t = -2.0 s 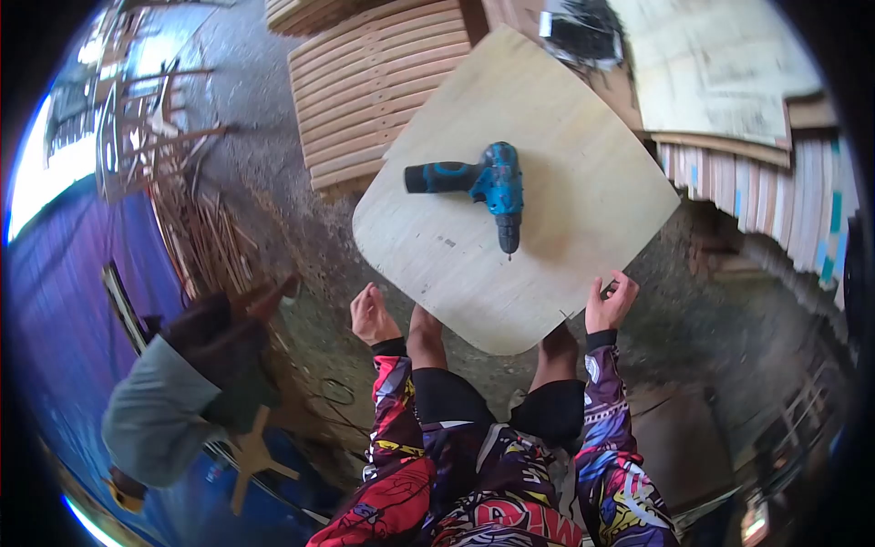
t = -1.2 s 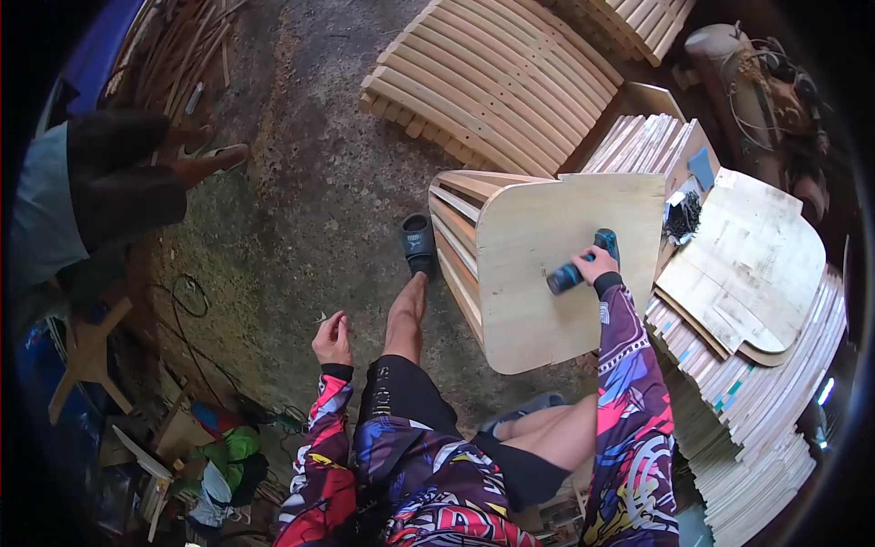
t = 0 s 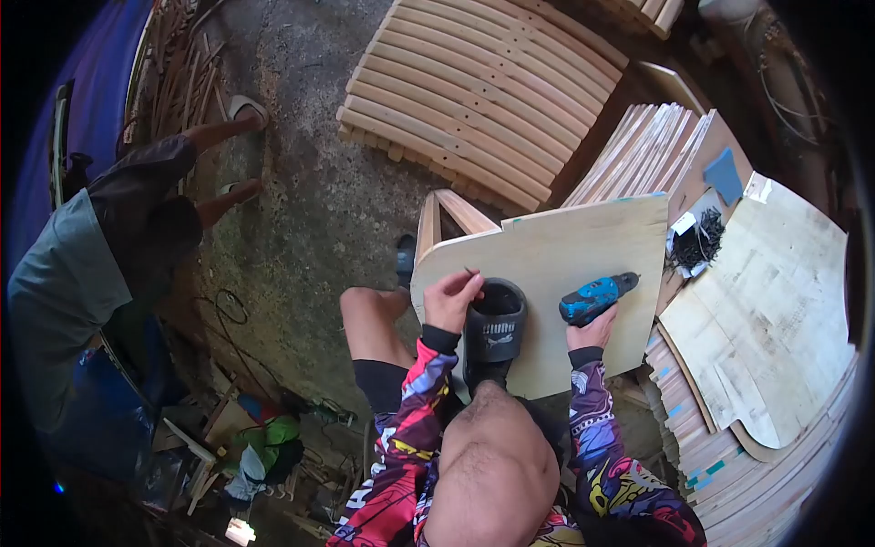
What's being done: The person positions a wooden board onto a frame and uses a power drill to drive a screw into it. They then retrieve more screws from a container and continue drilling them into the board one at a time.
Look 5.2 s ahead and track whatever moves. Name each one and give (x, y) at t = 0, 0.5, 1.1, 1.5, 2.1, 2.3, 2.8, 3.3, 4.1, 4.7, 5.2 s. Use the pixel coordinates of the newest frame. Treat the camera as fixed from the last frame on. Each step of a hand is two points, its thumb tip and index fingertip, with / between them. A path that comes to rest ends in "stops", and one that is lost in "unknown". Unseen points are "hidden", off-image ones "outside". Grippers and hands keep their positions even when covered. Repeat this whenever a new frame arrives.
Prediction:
blue cordless drill: (593, 299) (584, 343) (585, 336) (580, 335) (562, 336) (555, 337) (548, 329) (536, 333) (538, 333) (534, 329) (533, 324)
black screw: (469, 271) (500, 248) (505, 255) (508, 256) (502, 259) (500, 256) (497, 252) (493, 255) (493, 253) (495, 245) (492, 245)
left hand: (476, 280)/(476, 273) (502, 253)/(512, 252) (503, 259)/(514, 258) (503, 261)/(514, 261) (500, 264)/(513, 266) (497, 264)/(508, 266) (493, 257)/(508, 259) (489, 255)/(502, 257) (491, 256)/(502, 261) (492, 250)/(510, 256) (491, 247)/(505, 253)
right hand: (577, 316)/(613, 297) (554, 379)/(559, 346) (552, 374)/(550, 342) (549, 372)/(548, 342) (521, 369)/(527, 341) (517, 364)/(525, 345) (509, 351)/(521, 334) (500, 347)/(513, 327) (503, 344)/(530, 299) (490, 350)/(537, 290) (486, 345)/(527, 286)

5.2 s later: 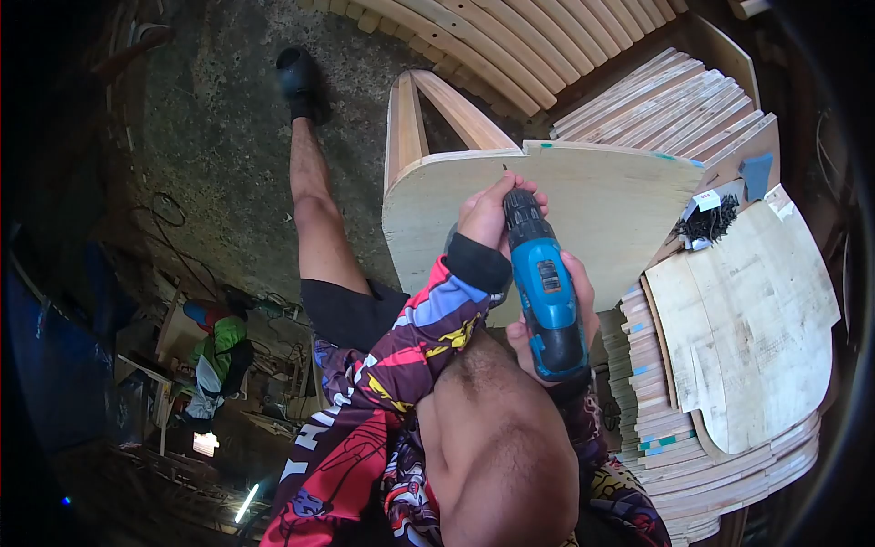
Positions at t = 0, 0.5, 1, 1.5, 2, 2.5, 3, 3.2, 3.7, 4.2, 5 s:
blue cordless drill: (544, 284) (527, 287) (538, 286) (539, 284) (543, 275) (541, 272) stops
left hand: (504, 172)/(522, 183) (504, 173)/(514, 186) (509, 175)/(517, 186) (502, 176)/(511, 186) (566, 370)/(580, 322) (565, 345)/(581, 315) (553, 340)/(575, 309) (546, 343)/(572, 311) (561, 336)/(580, 304) stops
right hand: (501, 328)/(563, 255) (507, 310)/(553, 240) (520, 299)/(567, 237) (516, 304)/(563, 234) (524, 319)/(558, 243) (520, 328)/(550, 251) (522, 319)/(547, 245) (519, 318)/(545, 246) (523, 319)/(549, 245) (527, 320)/(551, 245) (529, 315)/(549, 248)

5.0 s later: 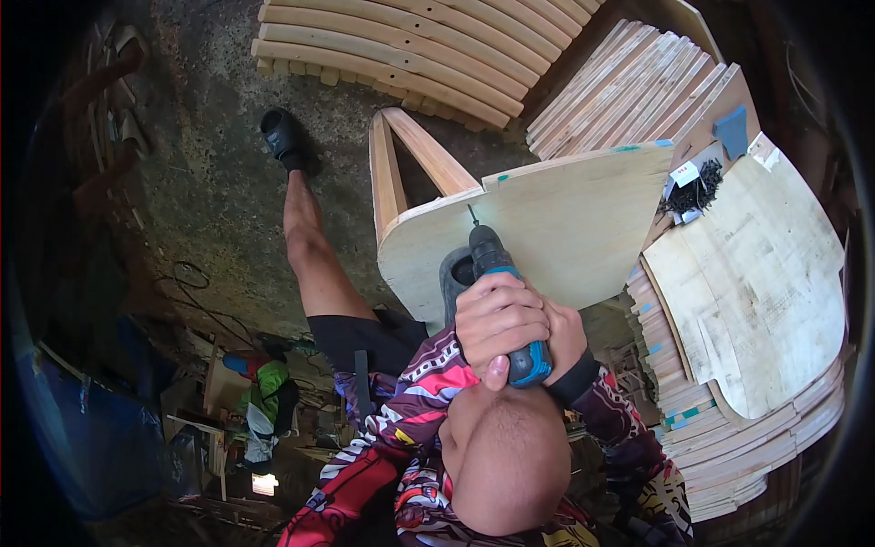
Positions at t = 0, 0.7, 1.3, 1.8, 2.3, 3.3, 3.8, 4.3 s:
blue cordless drill: (505, 298) (499, 282) (501, 271) (499, 266) (495, 258) (503, 317) (495, 300) (495, 301)
left hand: (513, 359)/(539, 325) (507, 347)/(534, 316) (502, 339)/(529, 309) (498, 335)/(522, 308) (495, 331)/(519, 303) (491, 262)/(498, 267) (495, 240)/(486, 266) (494, 244)/(487, 267)
right hand: (512, 333)/(518, 274) (510, 324)/(516, 267) (511, 325)/(516, 263) (514, 318)/(515, 258) (513, 307)/(514, 250) (513, 301)/(515, 259) stops

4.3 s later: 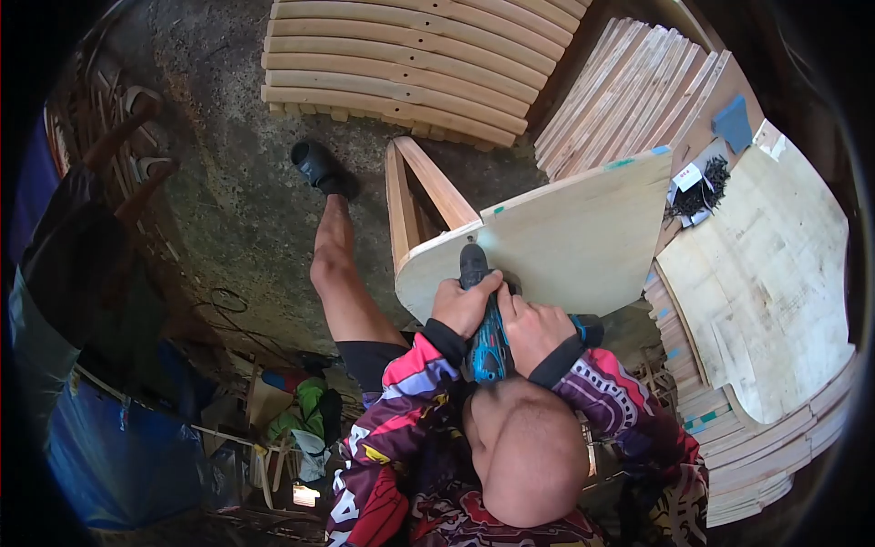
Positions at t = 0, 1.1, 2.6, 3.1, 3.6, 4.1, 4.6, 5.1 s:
blue cordless drill: (488, 328) (574, 287) (573, 273) (567, 280) stops
left hand: (493, 272)/(489, 292) (459, 225)/(455, 206) (557, 314)/(567, 275) (534, 322)/(544, 301) (479, 326)/(479, 319) (489, 317)/(484, 316) (489, 311)/(481, 313) (488, 306)/(478, 313)
right hand: (513, 322)/(507, 285) (585, 319)/(613, 287) (579, 315)/(593, 299) (674, 231)/(676, 225) (674, 197)/(679, 196) (711, 211)/(715, 209) (678, 220)/(681, 218) (660, 216)/(662, 218)

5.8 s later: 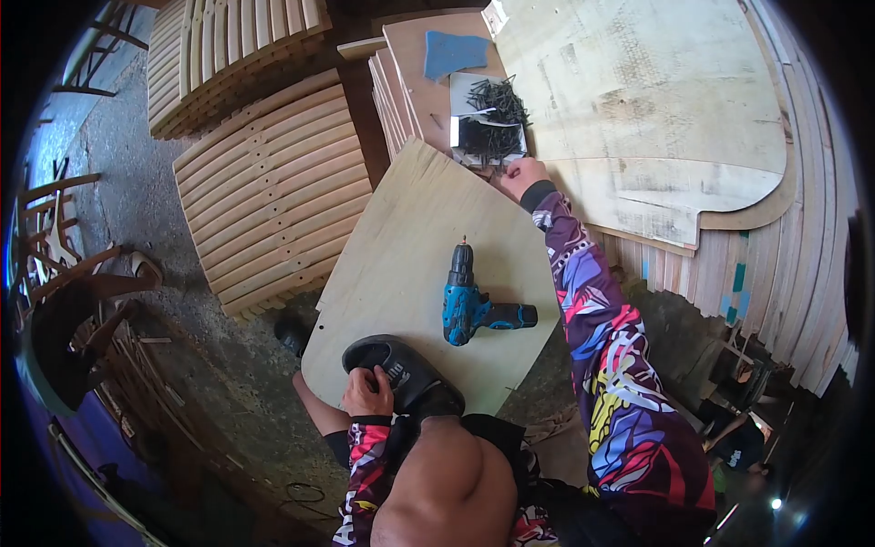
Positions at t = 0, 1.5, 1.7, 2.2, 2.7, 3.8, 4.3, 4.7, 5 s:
black screw: hidden (392, 258) (386, 252) (386, 252) (386, 252) hidden (358, 352) (380, 354) hidden
black screw: hidden (396, 248) (407, 247) (417, 252) (405, 272) stops
left hand: (375, 369)/(369, 380) (366, 365)/(366, 381) (366, 366)/(365, 381) (359, 332)/(355, 338) (376, 270)/(370, 261) (410, 276)/(412, 271) (349, 348)/(352, 344) (364, 357)/(367, 352) (353, 352)/(357, 348)
right hand: (499, 180)/(504, 176) (400, 256)/(403, 251) (412, 253)/(417, 249) (412, 256)/(421, 256) (405, 267)/(413, 268) (479, 216)/(477, 216) (462, 136)/(464, 131) (473, 135)/(476, 133) (457, 170)/(457, 171)

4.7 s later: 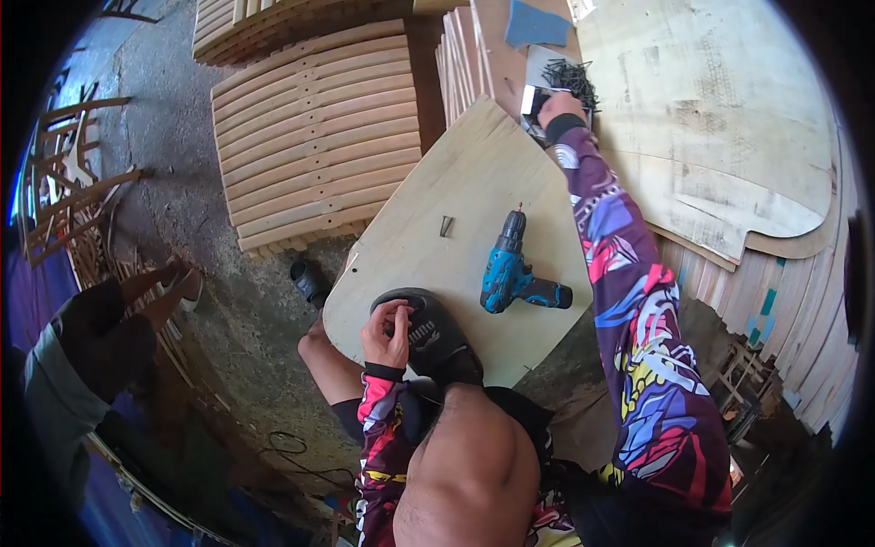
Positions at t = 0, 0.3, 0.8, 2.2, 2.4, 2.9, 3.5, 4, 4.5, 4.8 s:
blue cordless drill: (509, 272) (509, 272) (509, 272) (507, 267) (505, 279) (417, 335) (396, 337) (406, 350) (392, 356) (362, 369)
black screw: (409, 309) hidden hidden hidden hidden (401, 312) (394, 316) (401, 316) (394, 298) (384, 295)
black screw: hidden (532, 133) (454, 237) hidden (445, 239) stops
left hand: (398, 308)/(402, 304) (388, 302)/(391, 298) (392, 293)/(396, 290) (417, 257)/(418, 252) (383, 319)/(389, 313) (361, 344)/(367, 336) (351, 348)/(357, 340) (361, 347)/(367, 341) (369, 321)/(373, 317) (360, 322)/(364, 320)
right hand: (542, 109)/(544, 108) (526, 138)/(524, 139) (455, 243)/(458, 247) (525, 296)/(525, 254) (511, 318)/(514, 298) (453, 373)/(447, 363) (434, 375)/(424, 362) (439, 388)/(433, 374) (420, 397)/(414, 366) (385, 412)/(388, 343)

